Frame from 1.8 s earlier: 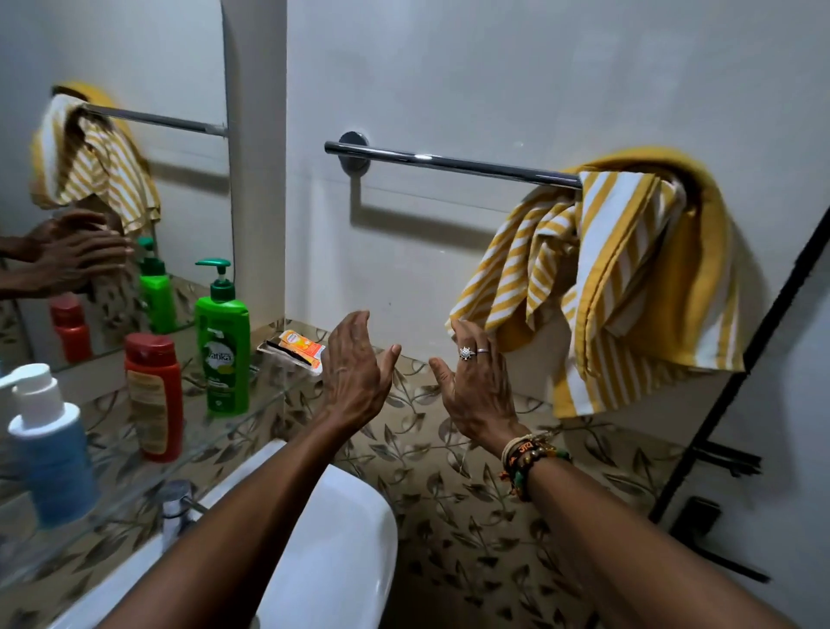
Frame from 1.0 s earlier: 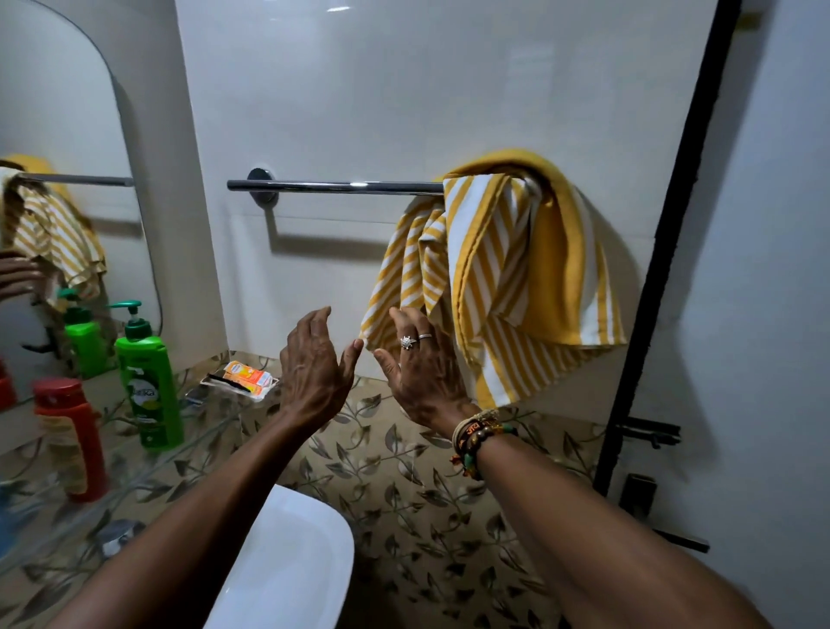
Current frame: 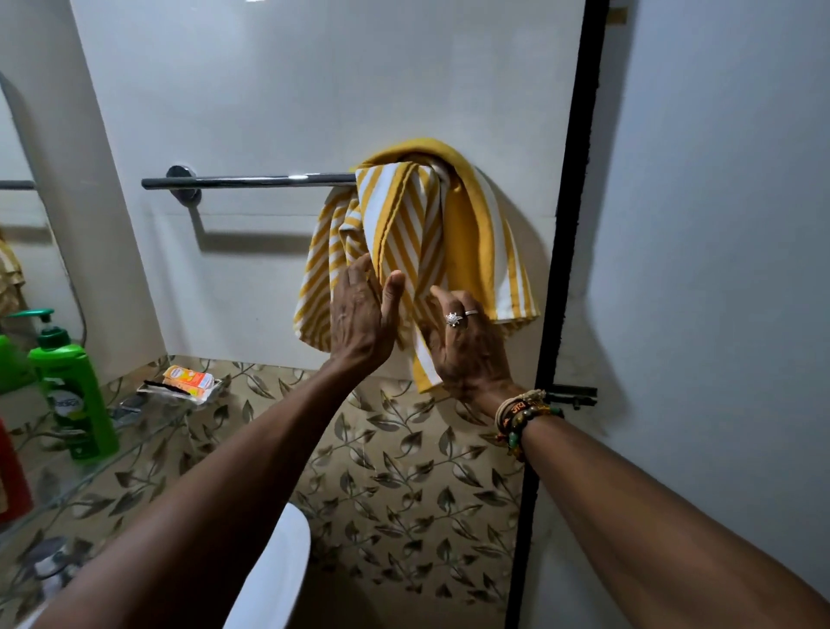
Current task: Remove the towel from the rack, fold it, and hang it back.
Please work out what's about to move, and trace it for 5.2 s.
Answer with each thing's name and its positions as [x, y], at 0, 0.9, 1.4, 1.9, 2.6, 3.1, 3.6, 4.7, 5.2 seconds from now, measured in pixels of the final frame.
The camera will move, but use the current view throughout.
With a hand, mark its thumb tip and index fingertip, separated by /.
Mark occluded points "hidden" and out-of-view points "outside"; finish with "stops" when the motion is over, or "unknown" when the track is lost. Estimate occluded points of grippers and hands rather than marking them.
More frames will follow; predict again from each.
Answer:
yellow and white striped towel: [418, 253] [418, 253] [418, 257] [419, 267] [422, 265] [428, 240] [418, 263] [440, 365] [452, 389]
left hand: [397, 271]/[372, 259] [387, 253]/[370, 233] [406, 271]/[389, 252] [381, 292]/[378, 275] [406, 319]/[392, 304] [498, 259]/[457, 262] [465, 291]/[448, 297] [419, 272]/[383, 300] [417, 286]/[410, 319]
right hand: [426, 321]/[442, 301] [457, 267]/[488, 235] [488, 252]/[507, 225] [493, 262]/[488, 247] [495, 285]/[489, 289] [486, 308]/[489, 309] [477, 339]/[471, 358] [483, 343]/[496, 353] [493, 425]/[478, 423]

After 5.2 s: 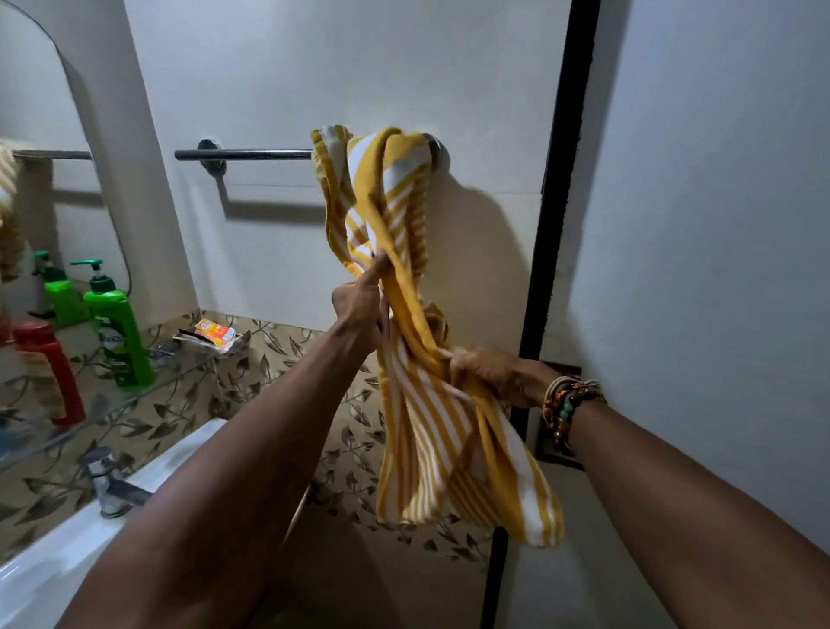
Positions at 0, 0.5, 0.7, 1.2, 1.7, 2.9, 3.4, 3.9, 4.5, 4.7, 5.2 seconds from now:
yellow and white striped towel: [421, 350] [398, 440] [398, 458] [410, 513] [436, 508] [432, 462] [424, 464] [445, 470] [409, 486] [398, 488] [437, 502]
left hand: [391, 252]/[386, 283] [422, 303]/[415, 301] [416, 323]/[428, 298] [438, 345]/[442, 328] [421, 340]/[404, 330] [373, 355]/[375, 344] [417, 316]/[407, 326] [431, 373]/[433, 326] [425, 314]/[418, 338] [418, 322]/[408, 343] [413, 347]/[411, 353]
right hand: [449, 383]/[442, 382] [435, 370]/[445, 353] [432, 345]/[443, 325] [411, 386]/[398, 367] [410, 359]/[410, 363] [465, 296]/[474, 308] [467, 321]/[489, 328] [486, 331]/[488, 331] [427, 354]/[433, 323] [439, 338]/[434, 329] [438, 311]/[441, 340]

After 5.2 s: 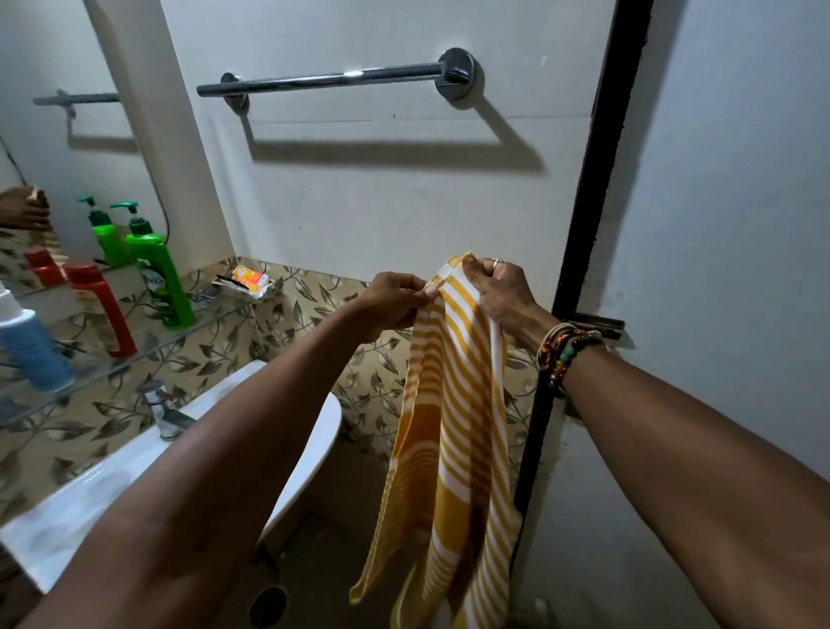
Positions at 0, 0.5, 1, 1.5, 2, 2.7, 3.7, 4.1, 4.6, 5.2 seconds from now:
yellow and white striped towel: [454, 447] [482, 444] [445, 444] [448, 456] [483, 434] [464, 415] [440, 446] [456, 438] [452, 420] [443, 452]
left hand: [436, 293]/[434, 299] [453, 269]/[456, 276] [453, 275]/[467, 284] [436, 286]/[429, 273] [456, 308]/[449, 296] [442, 344]/[446, 351] [446, 301]/[442, 299] [449, 313]/[443, 319] [440, 306]/[437, 310] [456, 302]/[443, 303]
right hand: [463, 254]/[466, 286] [459, 264]/[461, 261] [462, 269]/[458, 265] [441, 274]/[452, 285] [455, 229]/[461, 240] [501, 219]/[502, 226] [444, 323]/[452, 311] [472, 273]/[472, 278] [517, 282]/[509, 267] [451, 298]/[453, 294]

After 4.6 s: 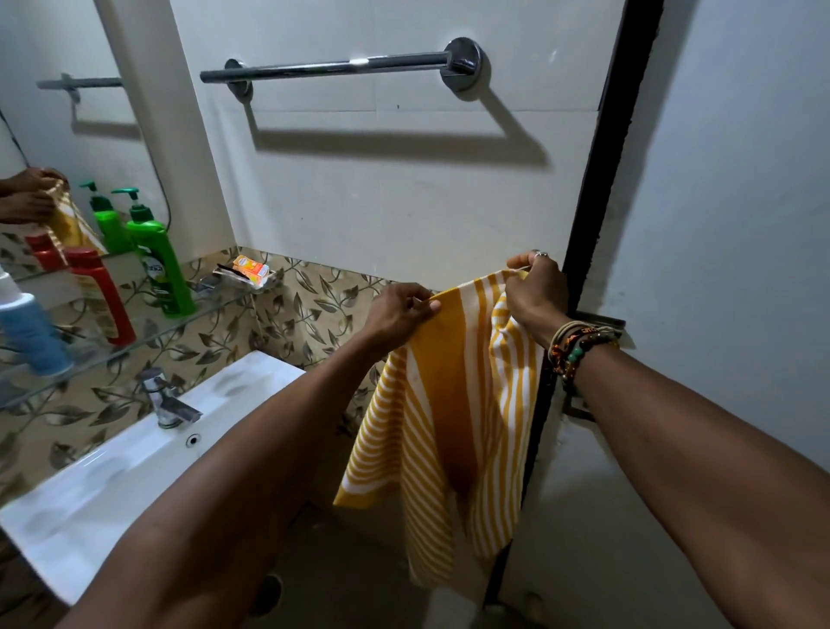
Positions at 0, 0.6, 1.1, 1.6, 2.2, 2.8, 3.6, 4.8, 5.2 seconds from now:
yellow and white striped towel: [447, 415] [437, 447] [441, 430] [429, 437] [428, 450] [438, 436] [443, 418] [403, 467] [407, 473]
left hand: [439, 300]/[435, 304] [455, 296]/[443, 297] [432, 292]/[427, 298] [453, 290]/[442, 289] [440, 299]/[443, 296] [437, 305]/[411, 318] [358, 275]/[352, 281] [290, 304]/[274, 324] [343, 321]/[345, 323]
right hand: [517, 277]/[510, 263] [450, 292]/[453, 288] [476, 293]/[476, 276] [454, 290]/[461, 288] [443, 326]/[440, 283] [458, 294]/[473, 299] [488, 292]/[502, 291] [510, 320]/[525, 316] [492, 320]/[506, 318]

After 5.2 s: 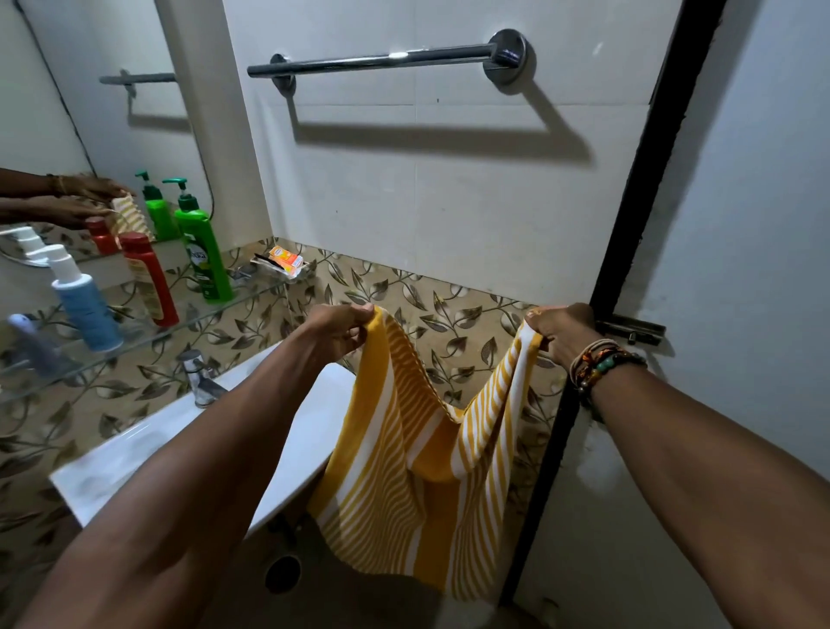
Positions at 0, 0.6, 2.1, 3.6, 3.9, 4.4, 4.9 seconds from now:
yellow and white striped towel: [431, 467] [438, 470] [446, 459] [483, 404] [482, 416] [476, 453] [481, 443]
left hand: [374, 313]/[376, 315] [325, 323]/[323, 325] [458, 315]/[454, 313] [438, 400]/[435, 372] [482, 348]/[469, 324] [499, 339]/[476, 324] [492, 371]/[477, 334]
right hand: [524, 319]/[538, 317] [536, 318]/[547, 318] [451, 331]/[463, 299] [515, 297]/[513, 268] [489, 302]/[482, 277] [498, 321]/[492, 296] [508, 322]/[503, 298]

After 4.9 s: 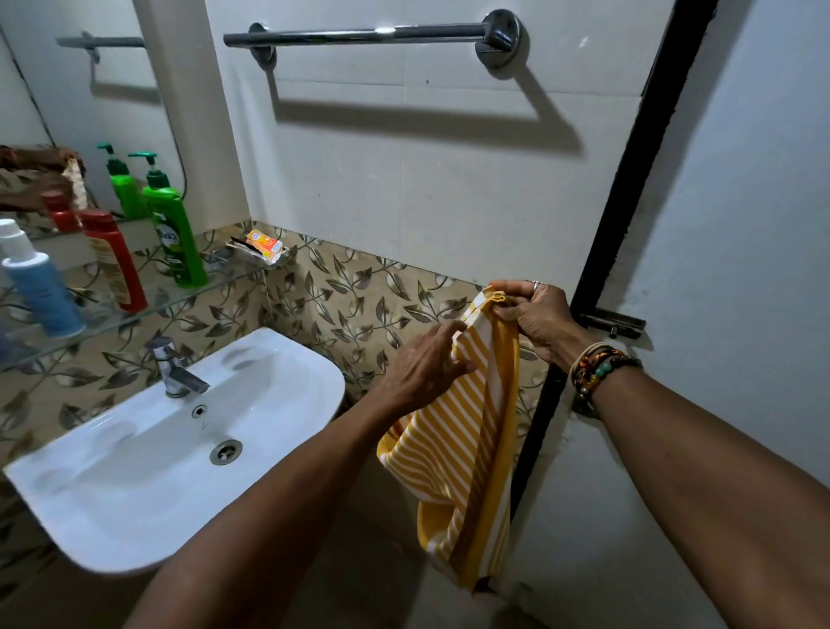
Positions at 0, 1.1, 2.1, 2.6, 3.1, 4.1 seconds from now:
yellow and white striped towel: [464, 434] [488, 434] [419, 407] [400, 379] [391, 355] [401, 275]
left hand: [476, 363]/[462, 325] [444, 440]/[423, 414] [324, 279]/[320, 272] [282, 228]/[285, 217] [265, 195]/[260, 204] [289, 127]/[316, 134]
right hand: [494, 313]/[489, 289] [534, 304]/[534, 282] [558, 297]/[555, 280] [550, 246]/[545, 225] [547, 208]/[548, 197] [477, 147]/[497, 121]

